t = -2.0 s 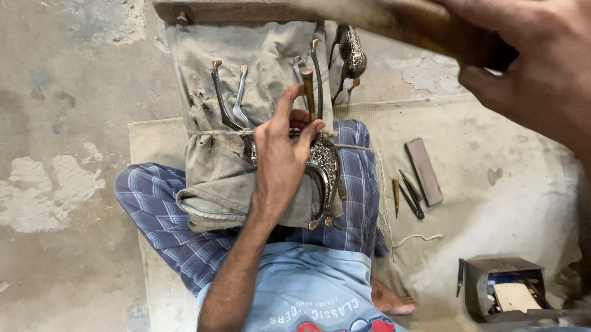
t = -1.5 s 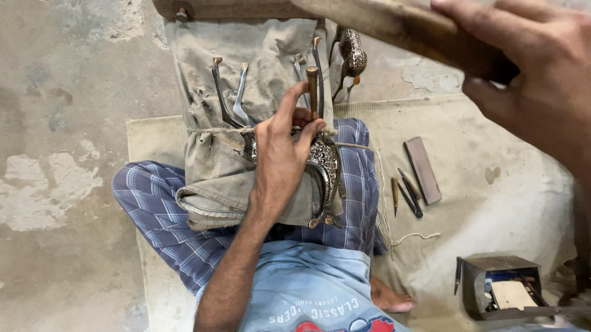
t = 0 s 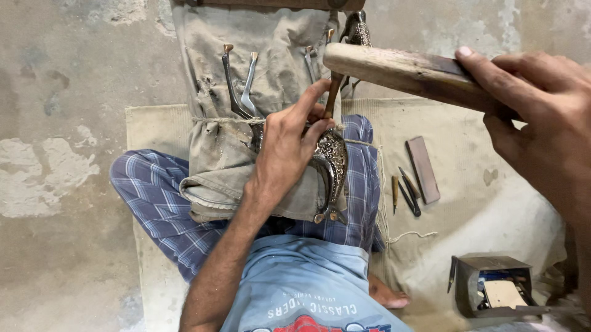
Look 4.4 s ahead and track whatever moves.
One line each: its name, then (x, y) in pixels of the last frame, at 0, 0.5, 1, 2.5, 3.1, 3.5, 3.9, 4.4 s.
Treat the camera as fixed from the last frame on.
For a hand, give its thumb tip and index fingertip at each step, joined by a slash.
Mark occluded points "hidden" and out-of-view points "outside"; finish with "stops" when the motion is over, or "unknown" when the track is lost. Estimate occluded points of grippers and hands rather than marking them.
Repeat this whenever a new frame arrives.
wooden mallet stick: (425, 78) (429, 90) (430, 100) (428, 107) (447, 95) (430, 115) (413, 126) (419, 121)
small metal chisel: (331, 97) (335, 100) (337, 103) (345, 101) stops
left hand: (330, 121)/(329, 80) (330, 122)/(335, 83) (329, 124)/(339, 87) (331, 130)/(346, 93) (333, 130)/(348, 100) stops
right hand: (484, 112)/(469, 49) (492, 128)/(480, 70) (490, 137)/(481, 89) (465, 149)/(463, 101) (448, 148)/(471, 100) (438, 161)/(454, 117) (432, 170)/(439, 122) (431, 164)/(445, 119)

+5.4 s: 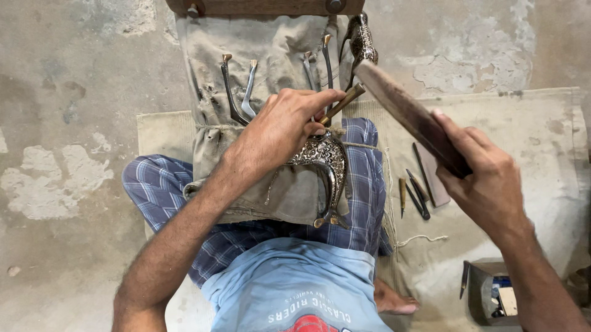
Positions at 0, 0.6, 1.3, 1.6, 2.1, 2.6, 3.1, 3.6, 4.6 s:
wooden mallet stick: (414, 118) (434, 101) (418, 114) (421, 112) (438, 93) (442, 88) (418, 106) (418, 102) (440, 83)
small metal chisel: (342, 104) (340, 101) (338, 102) (339, 99) (334, 100) (333, 101) (331, 103) stops
left hand: (326, 127)/(342, 95) (325, 128)/(339, 93) (324, 128)/(339, 89) (321, 128)/(337, 87) (319, 129)/(334, 88) (320, 128)/(334, 87) (319, 130)/(332, 88) (318, 129)/(330, 87) (314, 131)/(329, 90)
right hand: (437, 166)/(441, 116) (435, 161)/(454, 110) (439, 163)/(443, 112) (446, 156)/(453, 108) (442, 150)/(462, 96) (443, 150)/(458, 95) (461, 155)/(446, 99) (465, 149)/(450, 94) (455, 137)/(471, 76)

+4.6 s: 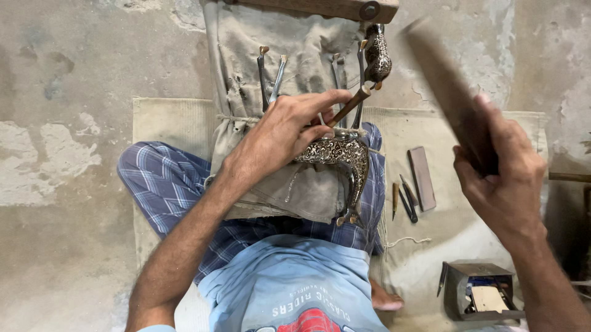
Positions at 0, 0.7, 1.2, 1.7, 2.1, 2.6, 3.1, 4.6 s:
wooden mallet stick: (452, 100) (433, 118) (447, 119) (447, 117) (425, 133) (430, 130) (414, 140) (415, 115)
small metal chisel: (348, 108) (350, 111) (350, 114) (350, 113) (350, 112) (349, 112) (341, 87) (337, 104)
left hand: (329, 132)/(350, 94) (326, 137)/(351, 97) (324, 134)/(354, 104) (320, 125)/(353, 102) (322, 120)/(351, 104) (319, 118)/(351, 100) (323, 108)/(348, 77) (320, 128)/(336, 95)
right hand: (458, 150)/(484, 96) (462, 151)/(474, 109) (446, 159)/(476, 124) (429, 168)/(466, 128) (417, 177)/(447, 138) (414, 177)/(447, 133) (413, 185)/(433, 140) (441, 159)/(450, 115)

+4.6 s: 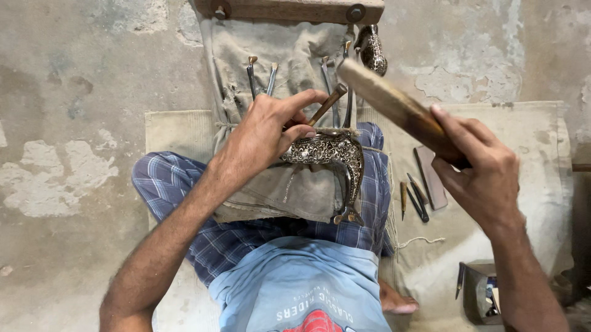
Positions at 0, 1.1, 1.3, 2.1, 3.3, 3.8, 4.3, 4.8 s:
wooden mallet stick: (404, 113) (419, 81) (413, 88) (419, 70) (404, 81) (393, 72) (389, 68) (383, 62)
small metal chisel: (326, 106) (319, 101) (316, 102) (314, 101) (310, 100) (309, 96) (305, 95) (301, 94)
left hand: (311, 130)/(324, 97) (307, 126)/(315, 92) (306, 126)/(311, 89) (308, 127)/(310, 94) (305, 120)/(306, 86) (304, 117)/(304, 85) (303, 116)/(302, 85) (303, 115)/(299, 84)
right hand: (434, 154)/(437, 110) (465, 124)/(457, 66) (470, 123)/(454, 75) (467, 121)/(457, 58) (479, 112)/(447, 66) (472, 95)/(444, 45) (472, 93)/(445, 40) (464, 87)/(434, 42)

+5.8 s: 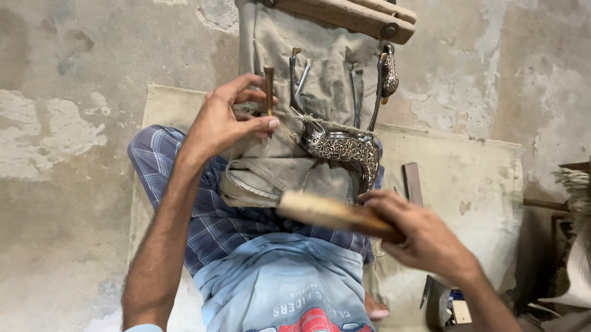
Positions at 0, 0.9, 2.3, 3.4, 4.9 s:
wooden mallet stick: (344, 217) (357, 228) (403, 133) (415, 127) (425, 78)
small metal chisel: (270, 95) (270, 83) (312, 130) (315, 123) (314, 116)
thin twine rope: (309, 119) (310, 110) (326, 126) stops
left hand: (274, 120)/(269, 86) (276, 101)/(272, 75) (306, 143)/(318, 124) (309, 141)/(320, 113) (310, 136)/(316, 103)
right hand: (384, 242)/(367, 205) (401, 247)/(379, 214) (464, 157)/(440, 128) (465, 150)/(448, 114) (462, 137)/(456, 77)

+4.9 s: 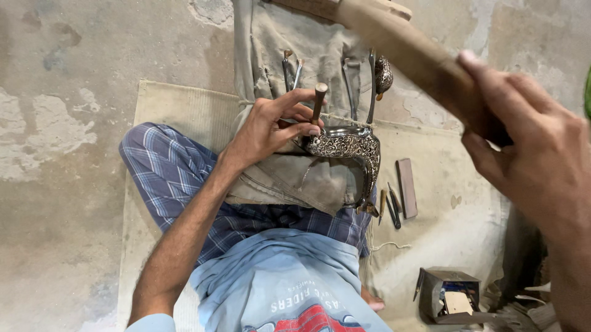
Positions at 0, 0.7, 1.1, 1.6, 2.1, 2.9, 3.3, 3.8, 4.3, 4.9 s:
wooden mallet stick: (429, 69) (444, 60) (414, 90) (423, 62) (410, 88) (439, 65) (411, 77) (445, 59) (408, 88) (406, 109)
small metal chisel: (317, 109) (314, 106) (316, 103) (317, 99) (317, 97) (317, 97) (311, 93) (314, 94) (311, 111) (313, 112)
left hand: (313, 130)/(319, 97) (310, 126)/(315, 93) (313, 125)/(318, 92) (314, 126)/(316, 92) (315, 122)/(316, 86) (312, 120)/(315, 85) (311, 119)/(310, 84) (310, 117)/(313, 81) (310, 131)/(315, 97) (306, 127)/(315, 98)
right hand: (464, 127)/(461, 67) (470, 120)/(468, 52) (474, 124)/(447, 73) (466, 120)/(456, 58) (469, 122)/(440, 70) (465, 115)/(474, 52) (468, 115)/(449, 61) (467, 109)/(469, 46) (469, 127)/(451, 75) (462, 137)/(449, 94)

